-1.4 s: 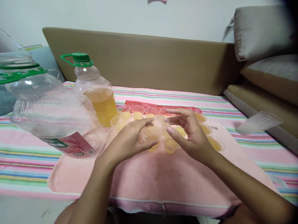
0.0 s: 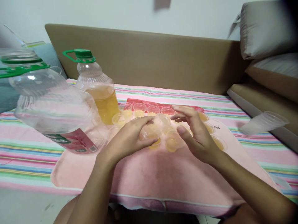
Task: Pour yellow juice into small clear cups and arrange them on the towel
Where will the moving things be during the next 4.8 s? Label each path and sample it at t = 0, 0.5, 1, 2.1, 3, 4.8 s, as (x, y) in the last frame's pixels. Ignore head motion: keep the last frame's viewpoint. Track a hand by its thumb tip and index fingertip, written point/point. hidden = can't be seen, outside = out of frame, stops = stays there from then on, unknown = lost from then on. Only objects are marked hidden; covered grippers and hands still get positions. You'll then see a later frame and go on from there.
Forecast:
small clear plastic cup: (156, 128) (156, 128) (161, 127) (164, 124) (169, 129) (263, 120)
left hand: (158, 139)/(156, 122) (158, 139)/(156, 122) (153, 134)/(160, 117) (168, 137)/(150, 101) (174, 145)/(172, 100) unknown
right hand: (175, 127)/(168, 117) (173, 128)/(170, 118) (172, 136)/(171, 113) (180, 131)/(180, 118) (174, 143)/(173, 117) (268, 113)/(289, 117)

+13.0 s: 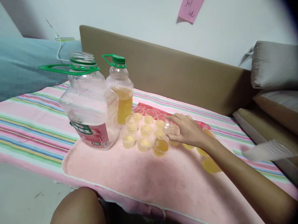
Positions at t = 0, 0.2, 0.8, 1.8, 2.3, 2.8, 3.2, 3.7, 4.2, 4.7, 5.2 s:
small clear plastic cup: (171, 128) (171, 128) (165, 126) (170, 140) (171, 135) (170, 134) stops
right hand: (169, 134)/(166, 121) (169, 133)/(165, 121) (166, 132)/(162, 118) (173, 148)/(161, 130) (179, 139)/(180, 123) (173, 140)/(178, 122) (199, 126)/(183, 122) (199, 133)/(182, 121) (198, 135)/(184, 119) (194, 136)/(182, 120) (205, 135)/(189, 118)

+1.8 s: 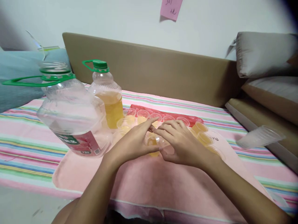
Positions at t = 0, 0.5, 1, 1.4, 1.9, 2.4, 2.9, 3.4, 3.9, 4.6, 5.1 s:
small clear plastic cup: (161, 140) (160, 135) (159, 134) (156, 132) (157, 132) (156, 132) (157, 132) (158, 132) (159, 133) (164, 125) (166, 129)
left hand: (164, 148)/(160, 119) (157, 146)/(152, 117) (164, 145)/(161, 123) (164, 143)/(159, 119) (165, 143)/(162, 125) (164, 143)/(162, 126) (162, 143)/(161, 123) (165, 143)/(161, 125) (164, 142)/(164, 124) (163, 135)/(155, 106) (164, 142)/(157, 109)
right hand: (165, 147)/(151, 131) (169, 138)/(168, 122) (163, 139)/(166, 121) (183, 124)/(169, 121) (184, 131)/(169, 120) (182, 133)/(169, 118) (180, 134)/(168, 119) (189, 132)/(173, 116) (169, 138)/(170, 122) (175, 132)/(177, 118) (179, 136)/(179, 119)

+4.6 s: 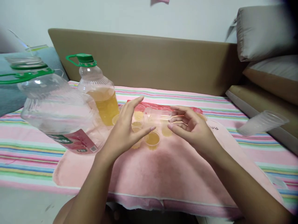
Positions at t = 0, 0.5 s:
left hand: (156, 129)/(146, 99) (158, 136)/(149, 102)

